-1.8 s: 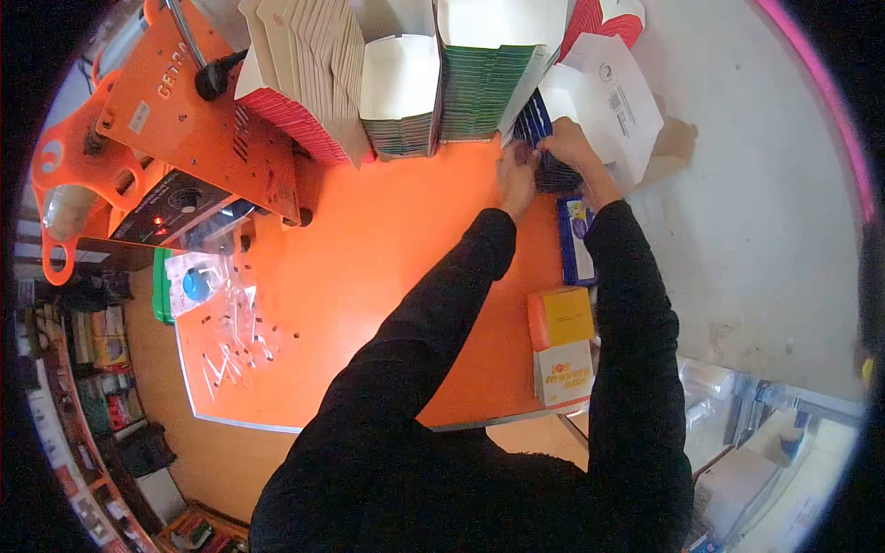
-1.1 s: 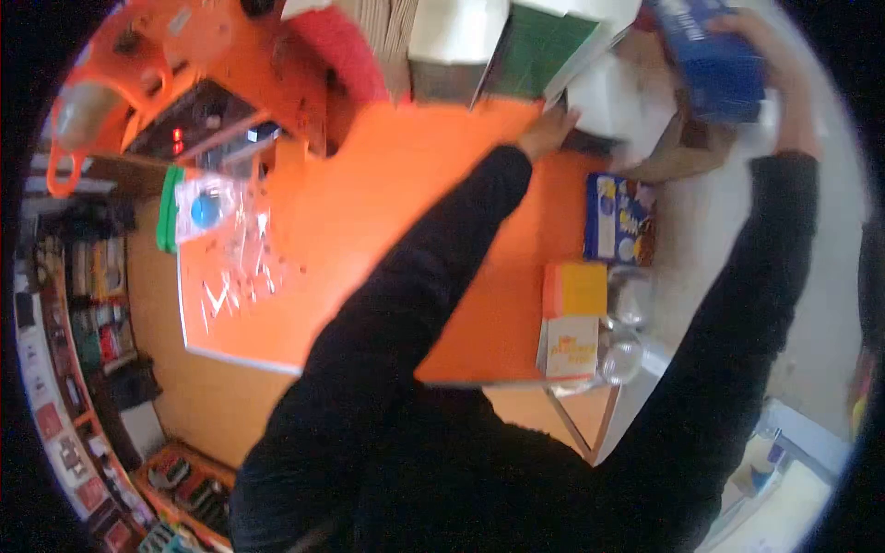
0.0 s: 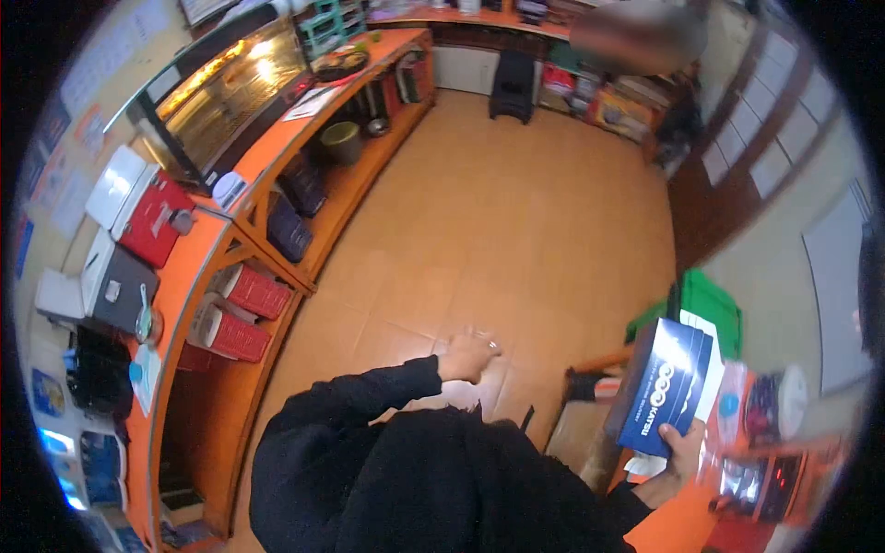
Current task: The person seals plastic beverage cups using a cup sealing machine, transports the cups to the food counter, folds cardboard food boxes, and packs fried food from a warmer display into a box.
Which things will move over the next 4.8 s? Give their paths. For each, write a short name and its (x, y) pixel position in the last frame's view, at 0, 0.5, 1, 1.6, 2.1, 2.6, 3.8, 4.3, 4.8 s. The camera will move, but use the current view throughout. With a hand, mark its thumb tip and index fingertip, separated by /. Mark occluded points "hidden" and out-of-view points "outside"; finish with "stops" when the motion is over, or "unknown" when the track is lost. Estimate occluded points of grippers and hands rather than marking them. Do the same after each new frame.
plastic cup of amber tea: (478, 353) (413, 309) (434, 103) (447, 67) (454, 50) stops
blue cardboard food box: (671, 387) (708, 386) (526, 80) (530, 28) (491, 15) (483, 15) stops
left hand: (475, 377)/(500, 357) (412, 322)/(423, 284) (440, 91)/(438, 82) (462, 39)/(458, 38) (449, 36)/(437, 30) (448, 31)/(443, 26) (422, 46)/(415, 45) (430, 41)/(432, 48) (430, 41)/(431, 43)
right hand: (663, 427)/(673, 408) (683, 418)/(693, 392) (536, 103)/(535, 102) (522, 39)/(525, 40) (476, 27)/(478, 22) (454, 26)/(446, 21) (437, 42)/(430, 42) (442, 41)/(443, 49) (441, 41)/(442, 47)

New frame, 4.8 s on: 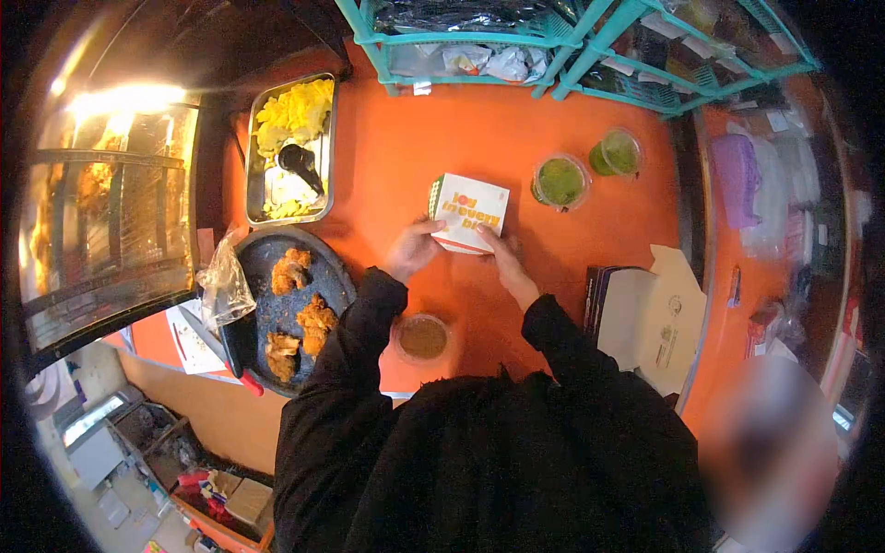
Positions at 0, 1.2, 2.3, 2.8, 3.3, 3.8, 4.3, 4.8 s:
blue cardboard food box: (640, 321) (647, 334) (684, 412) (643, 378) (706, 296) (654, 229) stops
blue cardboard food box: hidden hidden (551, 294) (504, 265) (504, 265) (504, 265) (476, 245) (462, 241)
small white printed clamshell box: (469, 213) (498, 118) stops
left hand: (440, 220)/(455, 210) (596, 307)/(586, 279) (523, 300)/(506, 277) (600, 412)/(578, 376) (527, 377)/(510, 353) (401, 346)/(391, 330) (420, 250)/(421, 251) (424, 243)/(419, 254)
right hand: (481, 229)/(476, 234) (600, 328)/(601, 324) (680, 439)/(676, 433) (608, 416)/(614, 409) (672, 359)/(676, 348) (475, 300)/(501, 300) (434, 290)/(442, 284) (429, 290)/(432, 285)

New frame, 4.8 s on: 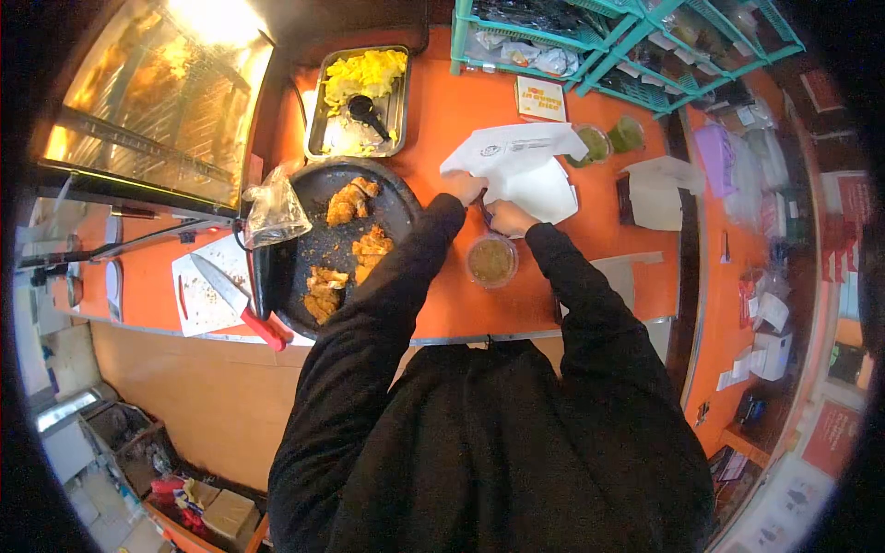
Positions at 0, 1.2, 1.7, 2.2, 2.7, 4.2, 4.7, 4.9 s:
blue cardboard food box: (523, 180) (522, 178) (513, 175) (492, 166) (485, 151) stops
blue cardboard food box: (608, 283) (608, 283) (608, 283) (608, 283) (593, 246) (554, 224) stops
left hand: (488, 182)/(481, 193) (480, 194)/(475, 196) (473, 192)/(473, 193) (450, 174)/(445, 177) (502, 287)/(503, 229) (175, 390)/(172, 388) (188, 368)/(181, 331) (193, 356)/(177, 328)
right hand: (491, 222)/(490, 221) (489, 234)/(489, 226) (477, 218)/(478, 215) (628, 228)/(631, 227) (563, 297)/(570, 276) (185, 387)/(186, 387) (155, 326)/(148, 345) (157, 310)/(145, 322)

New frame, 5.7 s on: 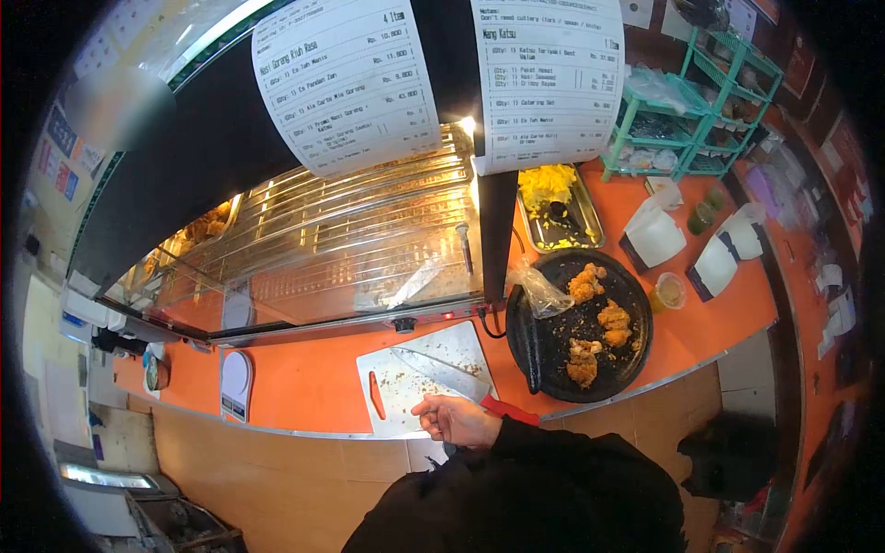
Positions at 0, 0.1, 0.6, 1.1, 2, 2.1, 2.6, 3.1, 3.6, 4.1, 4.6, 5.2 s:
left hand: (399, 465)/(378, 454) (398, 466)/(378, 456) (367, 498)/(358, 495) outside outside outside outside outside outside outside outside outside
right hand: (427, 397)/(416, 413) (425, 398)/(414, 414) (317, 491)/(321, 504) outside outside outside outside outside outside stops

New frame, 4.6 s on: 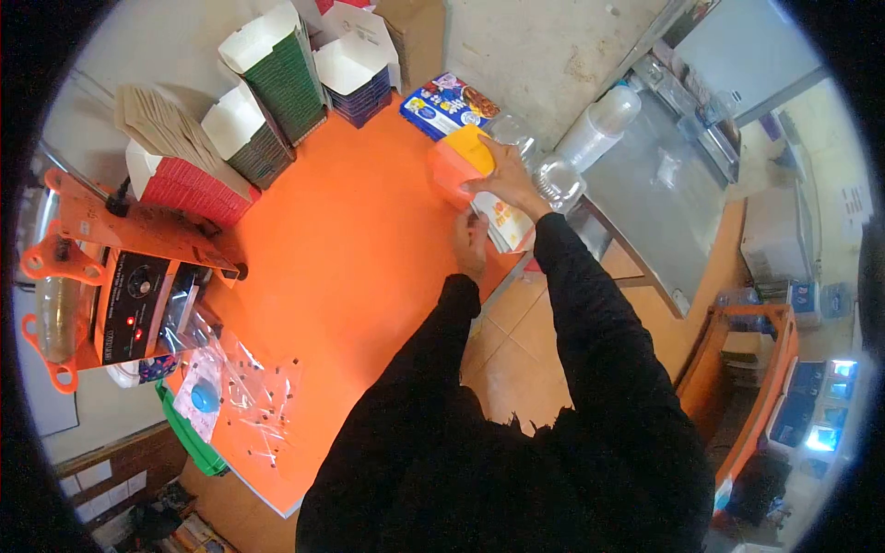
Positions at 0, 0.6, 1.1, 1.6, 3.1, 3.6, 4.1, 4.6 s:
small white printed clamshell box: hidden hidden (475, 181) (497, 215) outside outside outside outside
orange and white clamshell box: (480, 184) (505, 199) (522, 193) (563, 195) hidden hidden hidden hidden
left hand: (486, 220)/(478, 209) (500, 213)/(503, 206) (499, 210)/(496, 212) (512, 215)/(510, 220) outside outside outside outside
right hand: (468, 189)/(484, 139) (503, 190)/(508, 152) (514, 169)/(540, 147) (564, 170)/(581, 155) outside outside outside outside

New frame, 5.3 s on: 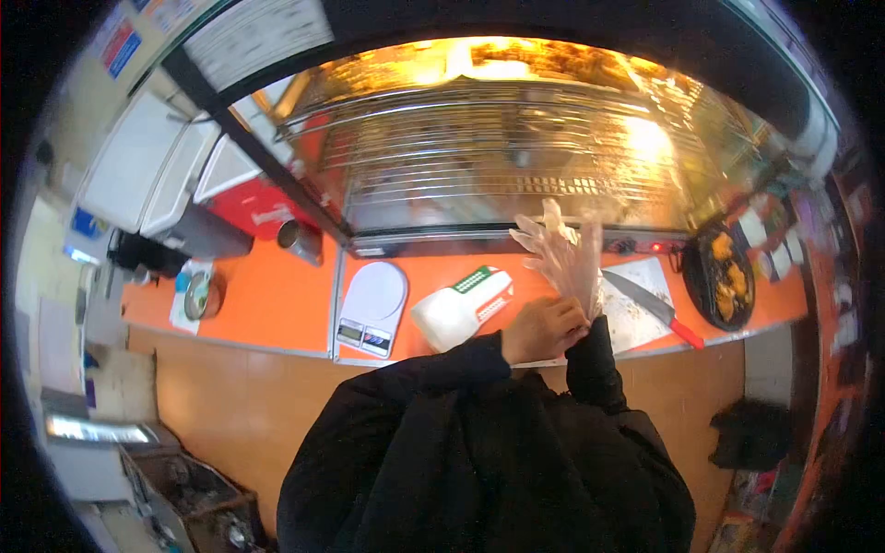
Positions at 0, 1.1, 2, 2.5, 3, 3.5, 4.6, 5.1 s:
small white printed clamshell box: (460, 307) (460, 307) (399, 284) (337, 202) (334, 203) (342, 221) (331, 322) (461, 304)
left hand: (581, 331)/(580, 313) (449, 252)/(439, 228) (369, 306)/(378, 280) (320, 228)/(325, 214) (319, 237)/(324, 212) (324, 259)/(321, 229) (303, 356)/(307, 327) (430, 329)/(432, 291)
right hand: (590, 223)/(546, 215) (343, 65)/(360, 42) (321, 68)/(334, 43) (289, 133)/(297, 102) (322, 213)/(338, 182) (457, 168)/(489, 164) (333, 209)/(326, 195) (510, 254)/(500, 235)

